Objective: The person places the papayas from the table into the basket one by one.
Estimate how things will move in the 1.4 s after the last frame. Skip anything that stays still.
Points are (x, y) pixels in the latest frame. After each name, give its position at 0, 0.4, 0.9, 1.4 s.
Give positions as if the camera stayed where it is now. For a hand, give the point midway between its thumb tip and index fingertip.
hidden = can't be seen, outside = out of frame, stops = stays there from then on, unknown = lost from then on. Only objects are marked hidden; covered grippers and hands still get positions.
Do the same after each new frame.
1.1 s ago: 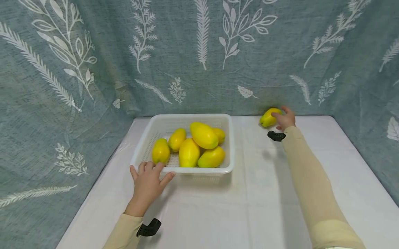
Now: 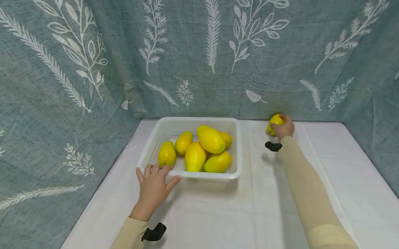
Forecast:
yellow papaya: (276, 124) (272, 120) (254, 112) (227, 141)
right hand: (266, 120) (263, 115) (248, 108) (223, 133)

